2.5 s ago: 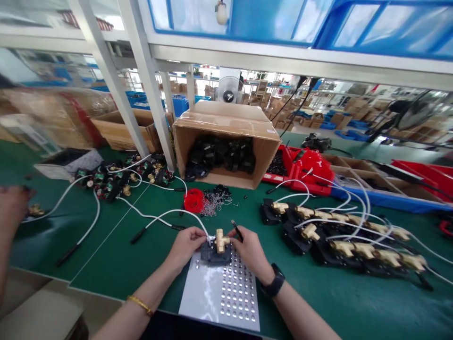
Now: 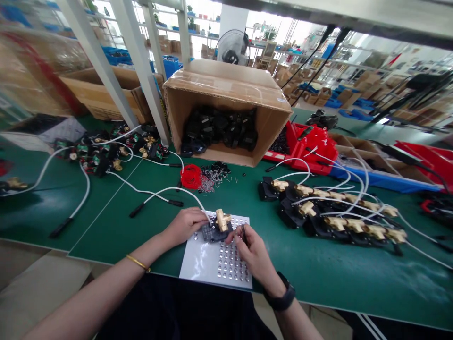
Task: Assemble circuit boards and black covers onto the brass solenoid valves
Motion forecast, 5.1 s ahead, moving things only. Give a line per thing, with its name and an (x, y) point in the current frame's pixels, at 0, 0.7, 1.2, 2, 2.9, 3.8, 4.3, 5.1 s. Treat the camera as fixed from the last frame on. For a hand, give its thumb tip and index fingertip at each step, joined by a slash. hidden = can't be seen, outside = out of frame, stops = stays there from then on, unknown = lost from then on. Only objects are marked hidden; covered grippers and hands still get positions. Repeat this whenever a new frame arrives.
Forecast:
black tweezers: (244, 235) (248, 242) (244, 261) (238, 236) (235, 239) (238, 231) (230, 232) hidden
left hand: (207, 221)/(212, 224) (204, 229)/(209, 221) (219, 249)/(221, 251) (209, 247)/(212, 245) (209, 240)/(211, 239) (197, 244)/(199, 241) (207, 241)/(211, 239) (215, 187)/(210, 179)
right hand: (236, 236)/(234, 240) (234, 244)/(233, 247) (237, 254)/(234, 257) (238, 237)/(233, 234) (240, 241)/(231, 238) (234, 245)/(232, 217) (228, 241)/(227, 218) (228, 241)/(231, 222)

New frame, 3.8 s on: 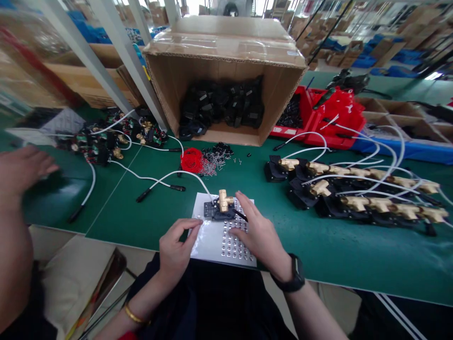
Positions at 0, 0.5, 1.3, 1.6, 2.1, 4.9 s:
brass valve with black housing and white cable: (220, 208) (221, 211) (225, 212) (283, 201) (283, 206) hidden
left hand: (197, 228)/(199, 226) (208, 225)/(211, 223) (209, 171)/(206, 163) (300, 174)/(294, 148) (282, 218)/(281, 188) (125, 153)/(106, 140)
right hand: (236, 228)/(233, 201) (230, 225)/(227, 202) (229, 225)/(232, 206) (268, 210)/(279, 203) (323, 215)/(323, 188) unknown

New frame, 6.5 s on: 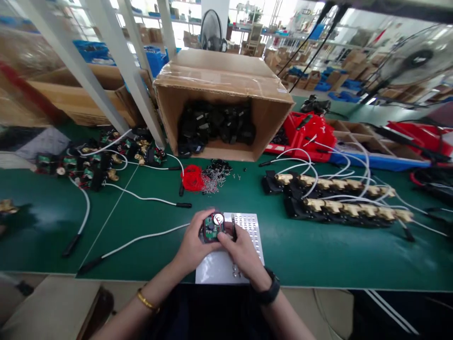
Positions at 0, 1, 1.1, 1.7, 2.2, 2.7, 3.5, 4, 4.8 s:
brass valve with circuit board and white cable: (213, 228) (226, 251) (226, 251) (219, 245) (208, 218) (210, 218) (209, 218) stops
black tweezers: (234, 230) (261, 230) (261, 229) (261, 230) (249, 221) (242, 220) (240, 219) (239, 218) (256, 177)
left hand: (222, 240)/(213, 212) (234, 268)/(235, 225) (234, 268)/(236, 224) (221, 263)/(228, 226) (217, 231)/(205, 205) (217, 233)/(205, 204) (217, 232)/(205, 203) (217, 230)/(205, 203) (213, 229)/(211, 214)
right hand: (221, 230)/(219, 224) (247, 223)/(247, 227) (247, 223)/(247, 227) (247, 224)/(250, 226) (244, 220)/(245, 221) (233, 216)/(235, 217) (228, 216)/(231, 217) (228, 216)/(230, 217) (240, 176)/(231, 170)

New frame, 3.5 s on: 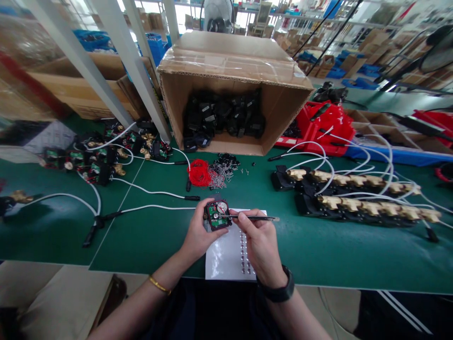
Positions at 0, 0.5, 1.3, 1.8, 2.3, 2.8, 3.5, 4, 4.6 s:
brass valve with circuit board and white cable: (218, 214) (218, 214) (219, 213) (219, 211) (218, 210) (218, 211) (233, 229) (223, 219) (223, 216)
black plastic cover: hidden hidden hidden (209, 146) (257, 217) (253, 228) (245, 226) (230, 217) (225, 214)
black tweezers: (252, 217) (251, 216) (273, 174) hidden hidden hidden hidden (246, 222) (244, 220)
left hand: (226, 229)/(213, 200) (227, 228)/(213, 199) (222, 226)/(220, 211) unknown
right hand: (240, 214)/(242, 215) (239, 214)/(240, 215) (254, 172)/(244, 166) (212, 146)/(208, 147) (248, 202)/(250, 203) (251, 233)/(259, 213) (248, 228)/(241, 210) (230, 225)/(227, 216) (222, 225)/(229, 215)

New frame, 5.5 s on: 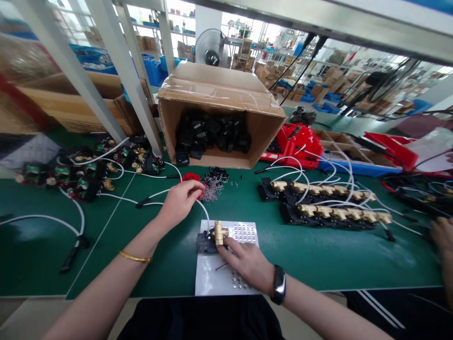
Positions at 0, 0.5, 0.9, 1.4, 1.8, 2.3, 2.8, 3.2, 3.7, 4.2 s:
black tweezers: (223, 265) (234, 224) (241, 199) (237, 216) (230, 230) (236, 235) (226, 201) (230, 199) (236, 196) (254, 243)
left hand: (202, 191)/(206, 192) (215, 200)/(219, 199) (219, 198)/(219, 197) (196, 219)/(195, 216) (206, 229)/(208, 231) (205, 232)/(211, 236) (203, 234)/(211, 237) (199, 252)/(210, 236) (213, 259)/(211, 234) (200, 239)/(210, 227)
right hand: (230, 256)/(219, 248) (221, 196)/(222, 194) (234, 207)/(232, 205) (228, 225)/(226, 226) (230, 230)/(221, 229) (232, 235)/(222, 233) (223, 206)/(220, 203) (219, 199)/(216, 202) (230, 200)/(229, 205) (243, 243)/(242, 250)

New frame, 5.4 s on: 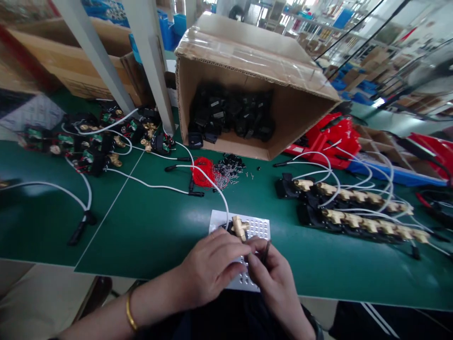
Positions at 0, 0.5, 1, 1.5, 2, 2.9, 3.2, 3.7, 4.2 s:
brass valve with circuit board and white cable: (239, 230) (239, 230) (236, 235) (228, 226) (230, 224) (254, 234) (312, 223) (297, 215) (303, 213)
black plastic cover: hidden (239, 244) (234, 241) (226, 231) (227, 229) (250, 238) (308, 227) (295, 219) (301, 217)
black tweezers: (267, 251) (275, 260) (261, 241) (236, 249) hidden hidden hidden (335, 256) (373, 258)
left hand: (235, 259)/(244, 249) (234, 267)/(240, 267) (227, 261)/(229, 259) (212, 243)/(212, 239) (215, 231)/(214, 232) (288, 180)/(282, 159) (349, 199)/(351, 183) (288, 228)/(282, 192) (307, 222)/(298, 191)
right hand: (252, 254)/(250, 258) (263, 258)/(260, 262) (256, 242)/(252, 238) (243, 251)/(235, 251) (245, 254)/(235, 247) (242, 242)/(254, 220) (288, 225)/(305, 217) (323, 248)/(326, 246) (411, 250)/(394, 253)

